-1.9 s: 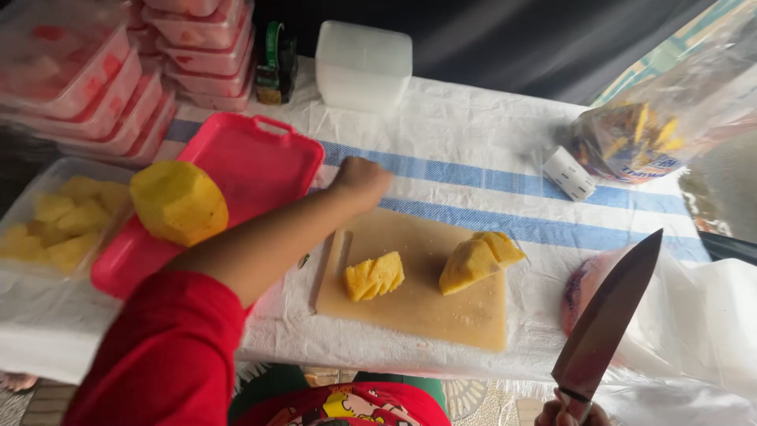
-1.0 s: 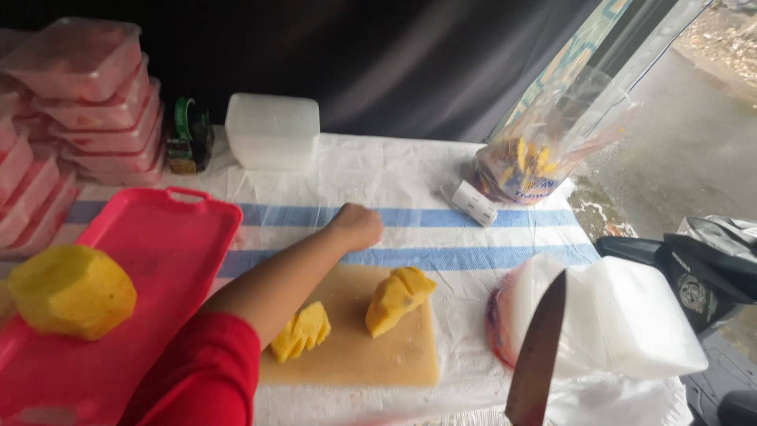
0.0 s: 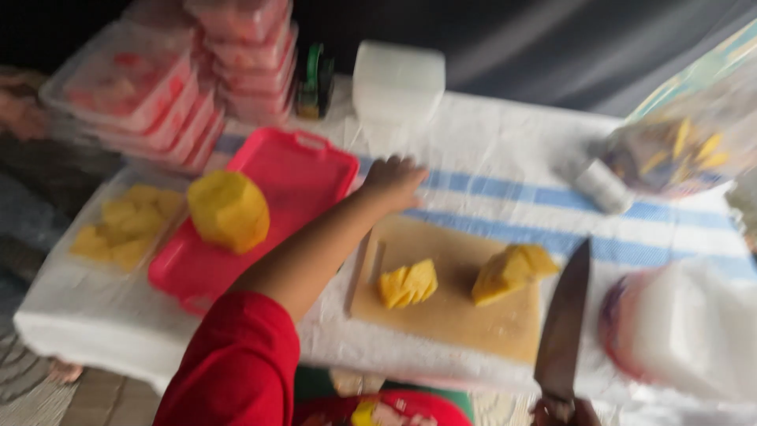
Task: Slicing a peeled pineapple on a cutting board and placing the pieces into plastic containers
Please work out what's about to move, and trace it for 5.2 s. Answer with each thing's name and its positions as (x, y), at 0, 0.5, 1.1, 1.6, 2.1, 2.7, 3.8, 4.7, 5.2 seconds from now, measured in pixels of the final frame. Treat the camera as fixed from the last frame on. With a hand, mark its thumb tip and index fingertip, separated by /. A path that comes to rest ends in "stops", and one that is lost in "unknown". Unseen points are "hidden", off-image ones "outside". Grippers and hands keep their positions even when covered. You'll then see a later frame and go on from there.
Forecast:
large kitchen knife: (563, 337) (456, 311) (444, 312) (437, 302) (435, 298) (424, 294) (430, 293) (417, 290) (418, 287)
left hand: (421, 204)/(420, 179) (404, 306)/(390, 279) (406, 304)/(392, 280) (406, 302)/(387, 285) (409, 306)/(385, 283) (400, 313)/(385, 285) (398, 313)/(419, 268) (399, 305)/(388, 277) (398, 307)/(383, 279)
right hand: (546, 409)/(548, 411) (481, 384)/(492, 376) (468, 372)/(478, 347) (465, 357)/(474, 351) (463, 365)/(479, 360) (448, 347)/(450, 338) (461, 346)/(468, 342) (443, 339)/(443, 319) (444, 342)/(452, 336)

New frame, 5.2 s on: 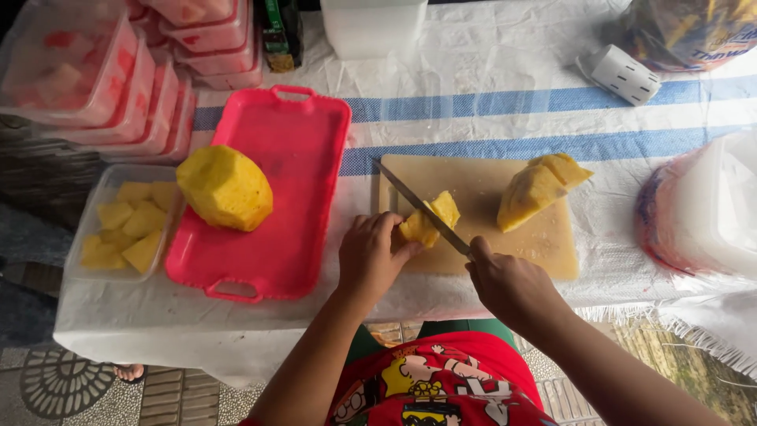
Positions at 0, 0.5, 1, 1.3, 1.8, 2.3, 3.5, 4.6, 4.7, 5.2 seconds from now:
large kitchen knife: (438, 222) (445, 235) (426, 230) (429, 233) (437, 243) (424, 239) (474, 212) (468, 206) (463, 204) (460, 200)
small scored pineapple chunk: (429, 220) (430, 219) (429, 216) (430, 216) (431, 217) (432, 217) (440, 198) (450, 237) (450, 240) (430, 234)
left hand: (421, 247)/(400, 222) (424, 243)/(396, 229) (421, 244)/(398, 224) (423, 245)/(398, 225) (423, 244)/(393, 228) (419, 243)/(395, 229) (419, 236)/(455, 217) (434, 249)/(452, 182) (421, 225)/(431, 169) (399, 234)/(405, 200)
right hand: (474, 272)/(481, 265) (485, 290)/(500, 284) (467, 279)/(465, 265) (477, 284)/(476, 274) (480, 299)/(494, 292) (457, 285)/(462, 271) (508, 285)/(486, 242) (504, 278)/(479, 233) (501, 278)/(479, 236) (435, 263)/(422, 220)

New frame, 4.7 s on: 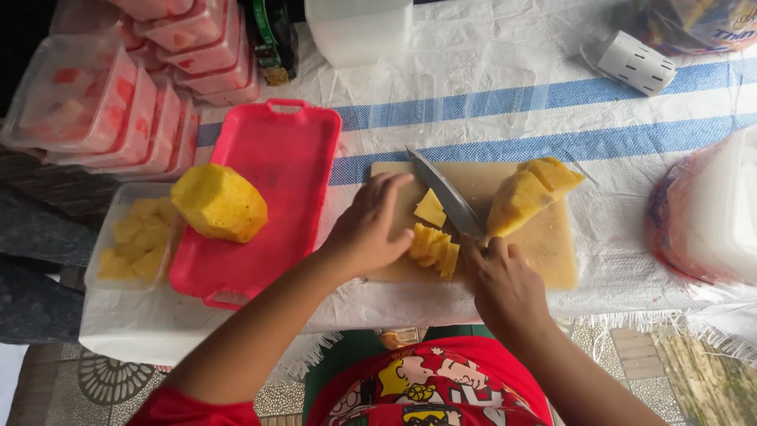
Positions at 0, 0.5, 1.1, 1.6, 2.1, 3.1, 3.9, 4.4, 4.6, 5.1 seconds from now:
small scored pineapple chunk: (433, 248) (417, 241) (415, 247) (400, 103) (410, 94) (396, 109) (404, 98) (409, 100) stops
left hand: (405, 233)/(410, 177) (385, 242)/(387, 209) (382, 255)/(388, 226) (368, 283)/(365, 256) (390, 278)/(390, 256) (367, 293)/(346, 270) (364, 287)/(356, 270) (361, 284)/(356, 267) stops
right hand: (492, 285)/(468, 242) (424, 270)/(408, 228) (435, 267)/(409, 250) (413, 113)/(387, 85) (425, 203)/(415, 195) (414, 97)/(397, 76) (425, 78)/(406, 72) (411, 96)/(403, 73) (405, 96)/(400, 88) (388, 66)/(402, 58)

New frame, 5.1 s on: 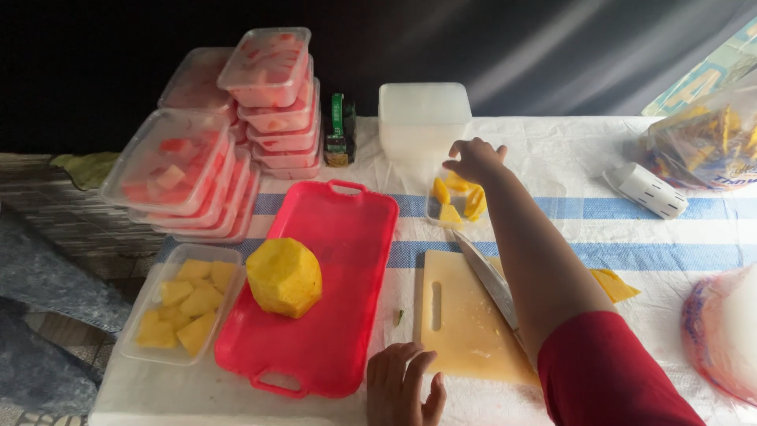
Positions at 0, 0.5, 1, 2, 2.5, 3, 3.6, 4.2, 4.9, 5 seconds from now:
large kitchen knife: (498, 291) (498, 291) (498, 291) (498, 291) (492, 288) (516, 330) (606, 414) (604, 356) (568, 343) (552, 340)
long pineapple wedge: (597, 303) (597, 303) (597, 303) (597, 303) (607, 314) (556, 307) (525, 283) (494, 302) (502, 321) (503, 325)
left hand: (434, 372)/(432, 357) (435, 372)/(431, 358) (434, 372)/(433, 361) (441, 374)/(437, 361) (609, 337)/(602, 280) (558, 313)/(545, 274) (525, 268)/(511, 268) (452, 316)/(491, 300) (482, 355)/(504, 321) (488, 365)/(504, 322)
right hand: (442, 163)/(452, 158) (442, 186)/(440, 181) (471, 200)/(485, 184) (533, 207)/(525, 157) (534, 402)/(538, 365) (574, 406)/(563, 373) outside outside/(657, 398) (617, 417)/(600, 382) (605, 414)/(590, 389)

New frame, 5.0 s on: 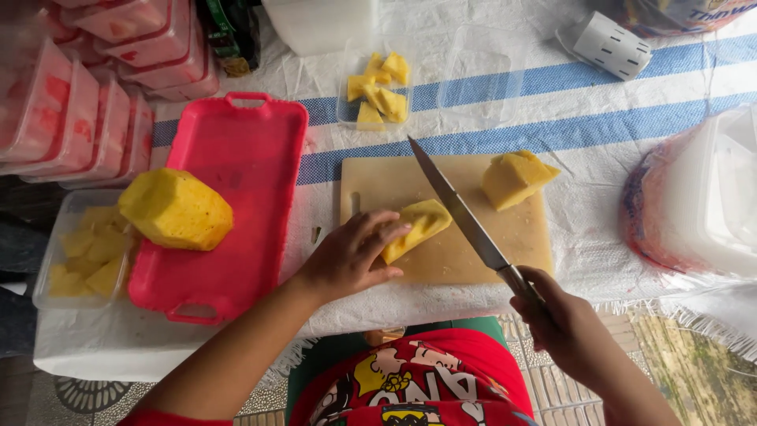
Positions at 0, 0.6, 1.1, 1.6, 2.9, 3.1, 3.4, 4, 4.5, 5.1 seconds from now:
large kitchen knife: (479, 237) (475, 236) (449, 227) (446, 211) (482, 227) (489, 224) (463, 237) (447, 226) (434, 222) (432, 230)
long pineapple wedge: (414, 230) (416, 228) (415, 230) (414, 230) (410, 236) (410, 236) (410, 236) (408, 237) (408, 235) (398, 235)
pineapple slice: hidden hidden (437, 206) (437, 206) (381, 78) (372, 85) (360, 94) stops
left hand: (401, 271)/(405, 228) (401, 259)/(402, 223) (403, 261)/(402, 223) (400, 263)/(401, 226) (393, 94)/(387, 76) (380, 73)/(359, 39) (388, 151)/(363, 115) (403, 269)/(395, 224) (401, 273)/(394, 224) (412, 265)/(388, 202)
right hand: (518, 303)/(511, 280) (521, 314)/(528, 302) (476, 277)/(484, 265) (484, 272)/(493, 265) (526, 298)/(542, 285) (523, 302)/(544, 288) (498, 306)/(513, 298) (481, 292)/(498, 285) (461, 275)/(475, 269) (461, 283)/(474, 274)

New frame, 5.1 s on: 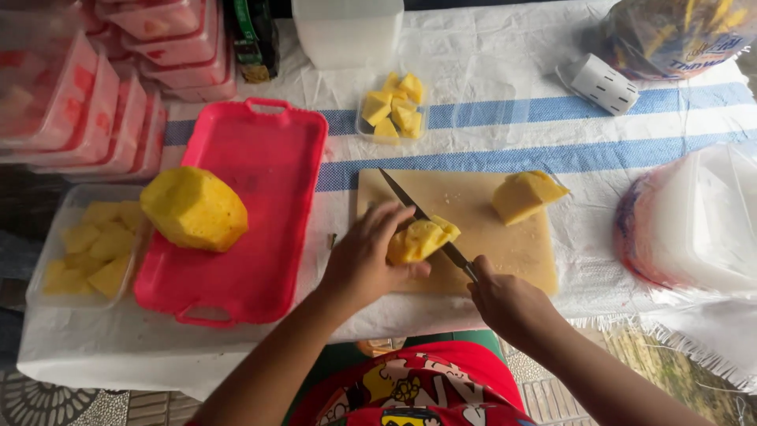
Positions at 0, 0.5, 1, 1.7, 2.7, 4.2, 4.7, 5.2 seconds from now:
large kitchen knife: (440, 240) (461, 255) (471, 248) (470, 238) (475, 239) (446, 260) (432, 255) (438, 262)
long pineapple wedge: (418, 241) (416, 252) (416, 252) (416, 252) (416, 252) (411, 254) (408, 263) (402, 259)
pineapple slice: (446, 227) (458, 225) (425, 83) (376, 111) (392, 102) (376, 106) stops
left hand: (431, 271)/(410, 209) (452, 233)/(463, 220) (434, 90)/(421, 84) (374, 125)/(363, 95) (378, 106)/(401, 94) (409, 283)/(404, 242) (443, 250)/(449, 227) (440, 246)/(445, 231)
right hand: (469, 291)/(482, 283) (495, 305)/(506, 290) (509, 302)/(517, 290) (505, 294)/(519, 286) (506, 293)/(520, 284) (488, 324)/(502, 321) (457, 297)/(470, 290) (474, 307)/(483, 300)

